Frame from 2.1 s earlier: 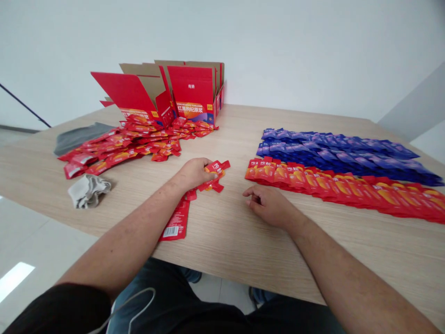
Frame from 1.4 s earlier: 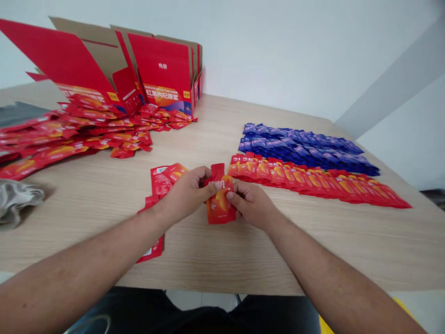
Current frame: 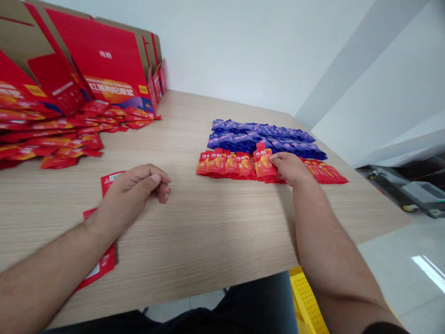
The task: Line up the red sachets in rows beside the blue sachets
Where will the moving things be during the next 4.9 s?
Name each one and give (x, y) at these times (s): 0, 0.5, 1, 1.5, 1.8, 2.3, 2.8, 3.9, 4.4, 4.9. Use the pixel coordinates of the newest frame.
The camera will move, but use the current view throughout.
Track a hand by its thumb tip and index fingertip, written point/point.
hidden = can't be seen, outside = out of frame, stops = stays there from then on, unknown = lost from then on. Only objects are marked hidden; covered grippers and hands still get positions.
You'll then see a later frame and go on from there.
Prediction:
red sachet: (264, 162) (261, 167) (244, 167) stops
red sachet: (153, 190) (153, 190) (153, 190) (153, 190) (149, 185) (153, 172) (171, 174) (280, 159) (276, 165) (273, 168)
left hand: (164, 178)/(167, 182) (166, 180)/(169, 183) (163, 177)/(165, 180) (130, 171)/(136, 159) (136, 186)/(152, 163) (144, 171)/(146, 168) (162, 168)/(157, 171) (175, 180)/(166, 182) stops
right hand: (267, 158)/(268, 162) (266, 163)/(265, 168) (273, 156)/(270, 160) (261, 154)/(260, 154) (250, 160)/(248, 158) (249, 161)/(246, 159) (208, 180)/(206, 181) (282, 149)/(281, 153) (281, 159)/(278, 161) (278, 160)/(276, 162)

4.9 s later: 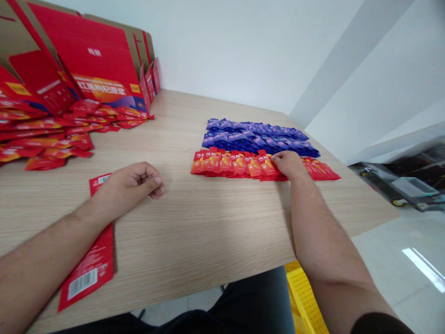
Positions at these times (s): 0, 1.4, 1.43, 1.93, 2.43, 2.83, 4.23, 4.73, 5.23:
red sachet: (90, 264) (105, 239) (114, 236) (180, 212) (227, 208) (253, 209) (291, 166) (279, 168) (279, 168)
red sachet: (99, 183) (117, 198) (119, 197) (119, 193) (130, 196) (130, 195) hidden (149, 191) (167, 188)
left hand: (167, 181)/(159, 183) (141, 187)/(126, 165) (142, 188)/(129, 165) (135, 178)/(136, 175) (136, 186)/(143, 168) (137, 185)/(144, 169) unknown
right hand: (273, 158)/(271, 161) (98, 300)/(107, 271) (107, 291)/(115, 265) (193, 223)/(187, 217) (236, 207)/(235, 215) (259, 205)/(260, 214) (285, 166)/(284, 168) (268, 187)/(265, 183) (172, 229)/(174, 222)

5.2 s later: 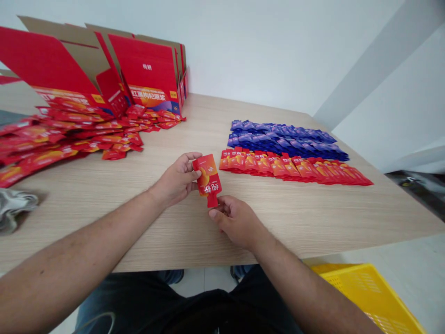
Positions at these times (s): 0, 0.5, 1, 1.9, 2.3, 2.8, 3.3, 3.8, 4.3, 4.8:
red sachet: (207, 177) (220, 185) (207, 187) (339, 163) (327, 167) (322, 169) (326, 170) (329, 170) (318, 169) hidden
left hand: (206, 175)/(200, 158) (213, 188)/(208, 185) (210, 181)/(202, 181) (214, 193)/(210, 189) (211, 191)/(209, 189) (211, 191)/(209, 189) (212, 191)/(209, 189) (211, 191)/(209, 188) (212, 191)/(209, 188) (190, 178)/(194, 179)
right hand: (207, 212)/(207, 207) (238, 187)/(238, 196) (218, 189)/(221, 190) (349, 165)/(349, 167) (328, 166)/(336, 166) (321, 168)/(329, 167) unknown

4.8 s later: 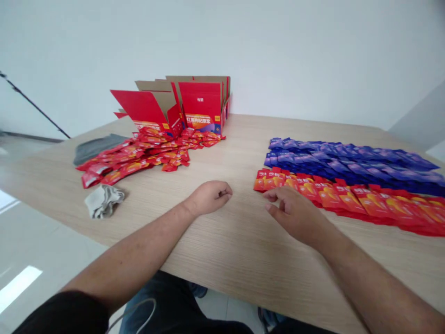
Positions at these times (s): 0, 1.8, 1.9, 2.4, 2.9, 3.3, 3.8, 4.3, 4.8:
red sachet: (216, 137) (216, 137) (216, 137) (216, 137) (216, 137) (238, 140) (232, 166) (224, 189) (225, 201)
red sachet: hidden (214, 145) (216, 147) (226, 172) (222, 183) (222, 183) (229, 192) (223, 217) (216, 235)
left hand: (226, 195)/(229, 195) (216, 147)/(213, 141) (218, 150)/(215, 144) (222, 177)/(225, 167) (228, 158)/(235, 148) (241, 155)/(239, 148) (236, 190)/(233, 177) (229, 212)/(228, 197) (225, 213)/(228, 195)
right hand: (268, 204)/(263, 198) (259, 236)/(245, 224) (259, 234)/(245, 222) (258, 229)/(246, 218) (259, 230)/(244, 216) (258, 230)/(244, 216) (258, 226)/(246, 213) (261, 219)/(250, 207) (264, 212)/(254, 201)

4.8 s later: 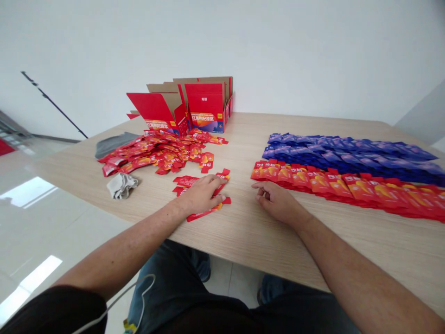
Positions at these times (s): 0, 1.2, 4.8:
red sachet: (221, 180) (229, 176) (432, 198)
left hand: (224, 196)/(227, 182) (225, 170)/(223, 173) unknown
right hand: (258, 196)/(251, 187) (256, 196)/(250, 191) (418, 197)/(409, 193)

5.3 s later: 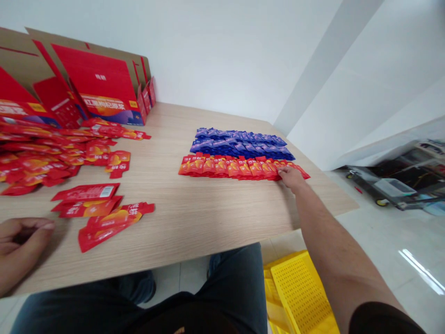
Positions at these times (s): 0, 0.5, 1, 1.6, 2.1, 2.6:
red sachet: (116, 223) (116, 223) (123, 221) (154, 205) (156, 204) (156, 198)

